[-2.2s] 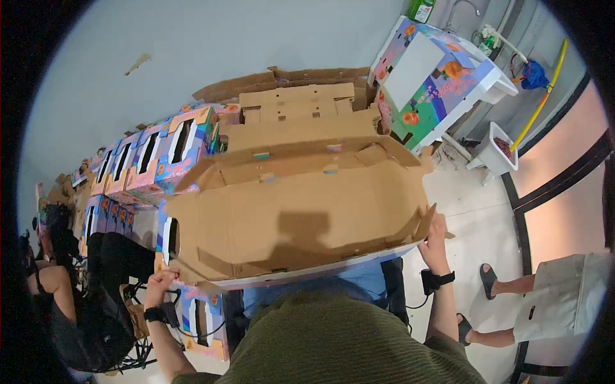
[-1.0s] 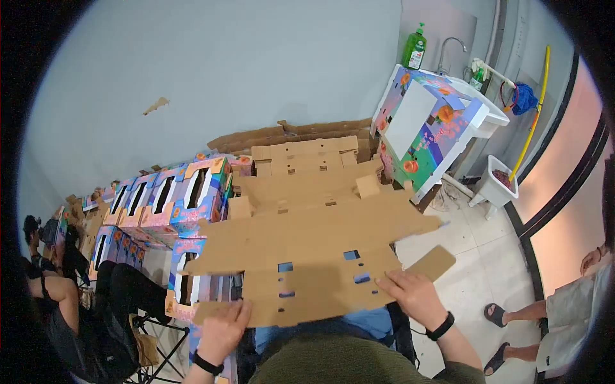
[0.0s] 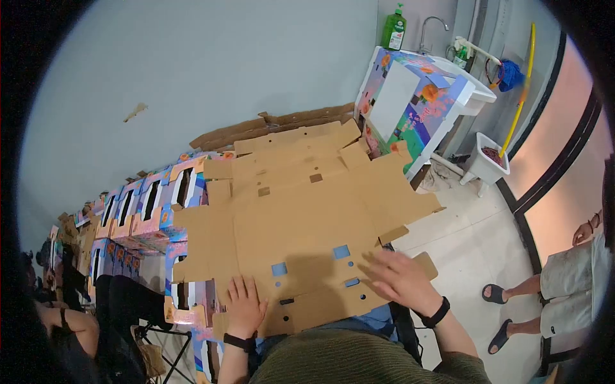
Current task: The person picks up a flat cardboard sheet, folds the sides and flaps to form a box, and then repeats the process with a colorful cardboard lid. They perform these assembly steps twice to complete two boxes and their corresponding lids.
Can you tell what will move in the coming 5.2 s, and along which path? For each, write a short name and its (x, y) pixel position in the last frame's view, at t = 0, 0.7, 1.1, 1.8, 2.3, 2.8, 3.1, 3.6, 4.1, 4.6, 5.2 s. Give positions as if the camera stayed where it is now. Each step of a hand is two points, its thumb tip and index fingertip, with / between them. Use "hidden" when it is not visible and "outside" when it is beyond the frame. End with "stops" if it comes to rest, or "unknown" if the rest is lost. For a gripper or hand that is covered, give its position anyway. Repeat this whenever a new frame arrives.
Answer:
colorful peach-print cardboard box: (300, 223) (298, 222) (302, 223) (301, 220) (302, 221) (299, 220) (301, 223) (301, 221) (301, 198) (294, 158) (298, 171)
left hand: (266, 301)/(248, 279) (267, 299)/(249, 277) (268, 299)/(249, 277) (258, 302)/(256, 275) (241, 209)/(229, 191) (220, 259)/(206, 236) (199, 285)/(180, 270) (213, 273)/(213, 285) (214, 216)/(219, 212) (219, 183)/(221, 182) (248, 232)/(246, 225)
right hand: (375, 288)/(369, 267) (362, 210)/(361, 198) (345, 177)/(356, 162) (352, 286)/(348, 252) (349, 287)/(347, 251) (378, 255)/(380, 229) (402, 243)/(408, 241) (398, 238)/(393, 235) (390, 191)/(385, 188) (370, 152)/(368, 150) (358, 209)/(357, 197)

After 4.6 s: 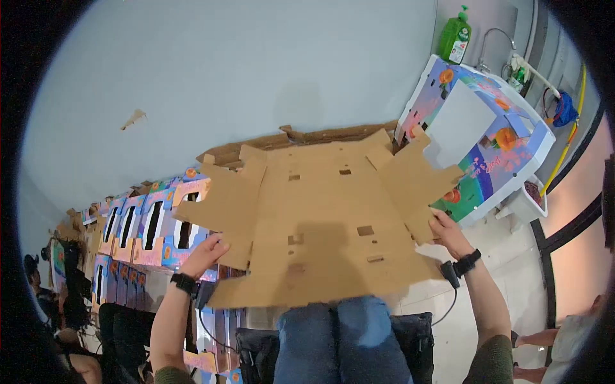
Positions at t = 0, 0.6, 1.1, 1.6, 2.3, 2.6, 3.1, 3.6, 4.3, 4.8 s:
colorful peach-print cardboard box: (325, 204) (327, 209) (325, 209) (324, 216) stops
colorful peach-print cardboard box: (204, 312) (204, 312) (204, 312) (204, 312) (204, 312) (204, 312) (189, 319) (192, 320) (170, 328) outside
left hand: (225, 247)/(228, 240) (263, 285)/(261, 275) (265, 284)/(265, 263) (265, 288)/(266, 269) (280, 299)/(273, 277) (274, 294)/(273, 274) (215, 324)/(198, 318) (219, 332)/(198, 327) (192, 349)/(167, 327) outside/(316, 383)
right hand: (429, 220)/(425, 212) (397, 269)/(396, 253) (390, 262)/(383, 247) (395, 270)/(388, 251) (386, 293)/(386, 267) (394, 287)/(389, 264) (438, 296)/(441, 280) (442, 321)/(448, 307) (460, 329)/(467, 313) (453, 376)/(463, 358)

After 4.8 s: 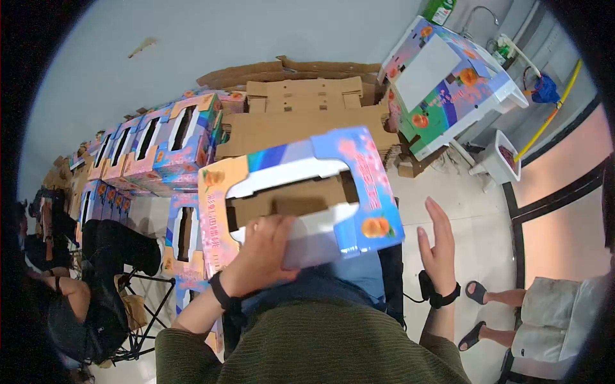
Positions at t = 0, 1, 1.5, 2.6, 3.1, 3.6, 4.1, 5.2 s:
colorful peach-print cardboard box: (296, 202) (305, 214) (301, 214) (305, 215) (307, 217) (314, 215) (311, 216) (315, 225)
left hand: (294, 270)/(290, 217) (335, 270)/(338, 228) (337, 273)/(334, 229) (344, 203)/(327, 159) (345, 202)/(326, 159) (342, 202)/(328, 160) (343, 199)/(327, 158) (272, 196)/(268, 165)
right hand: (422, 230)/(428, 203) (346, 274)/(345, 241) (354, 278)/(350, 241) (341, 183)/(345, 154) (372, 164)/(374, 132) (435, 169)/(423, 181) (437, 229)/(442, 199) (293, 224)/(292, 190)

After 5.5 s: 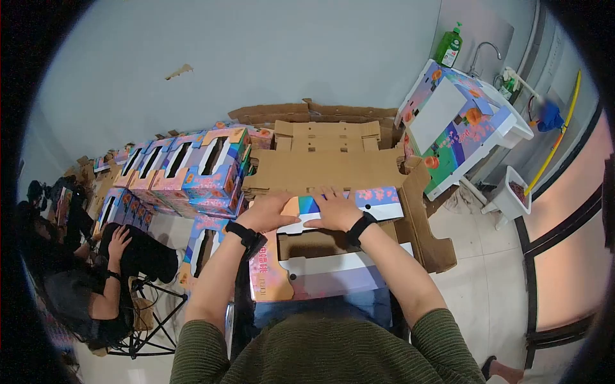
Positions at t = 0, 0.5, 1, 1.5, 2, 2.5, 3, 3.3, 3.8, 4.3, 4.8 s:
colorful peach-print cardboard box: (332, 243) (331, 245) (325, 246) (328, 242) (326, 235) (329, 234) (328, 238) (331, 238) (327, 238) (296, 257) (315, 231)
left hand: (296, 220)/(296, 192) (296, 220)/(295, 195) (227, 192)/(231, 175) (207, 207)/(209, 197) (203, 210)/(204, 195) (203, 212)/(204, 203) (250, 210)/(256, 186) (273, 229)/(276, 206) (266, 227)/(258, 213) (257, 315)/(252, 295) (253, 287)/(260, 279)
right hand: (304, 227)/(313, 189) (305, 230)/(316, 188) (303, 231)/(315, 189) (358, 208)/(359, 187) (390, 167)/(406, 165) (406, 160)/(414, 152) (384, 188)/(376, 181) (405, 201)/(394, 195) (402, 207)/(402, 194) (398, 284)/(392, 276) (412, 280)/(402, 267)

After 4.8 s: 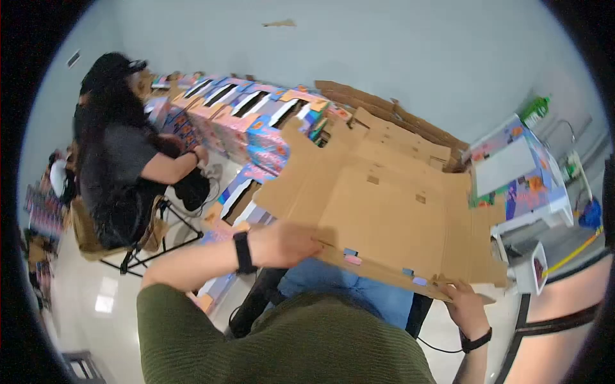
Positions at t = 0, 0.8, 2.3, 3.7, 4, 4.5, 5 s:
colorful peach-print cardboard box: (386, 226) (396, 214) (443, 131) (403, 154) (401, 158) (396, 162) (410, 173)
left hand: (307, 255)/(316, 250) (289, 257)/(280, 258) (327, 138)/(330, 140) (346, 199)/(345, 176) (346, 216)/(350, 190) (344, 212)/(348, 194) (309, 169)/(305, 164)
right hand: (444, 304)/(441, 289) (437, 305)/(433, 311) (473, 220)/(469, 216) (418, 225)/(431, 214) (406, 241)/(416, 220) (405, 241)/(414, 222) (425, 215)/(426, 208)

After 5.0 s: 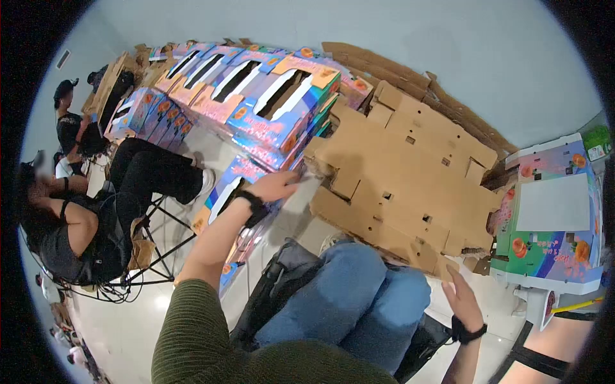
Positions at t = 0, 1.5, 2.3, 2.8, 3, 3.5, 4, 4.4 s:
colorful peach-print cardboard box: (229, 197) (234, 214) (355, 318) outside (368, 379) (367, 371) outside (367, 363)
left hand: (297, 188)/(296, 175) (234, 244)/(219, 231) (279, 359)/(286, 325) (316, 373)/(353, 362) (339, 380)/(374, 371) (359, 374)/(388, 360) (358, 374)/(387, 360) (348, 377)/(379, 366)
right hand: (444, 285)/(450, 268) (383, 313)/(432, 286) (432, 369)/(466, 355) outside/(401, 383) outside/(388, 378) outside/(389, 376) outside (444, 360)/(469, 333)

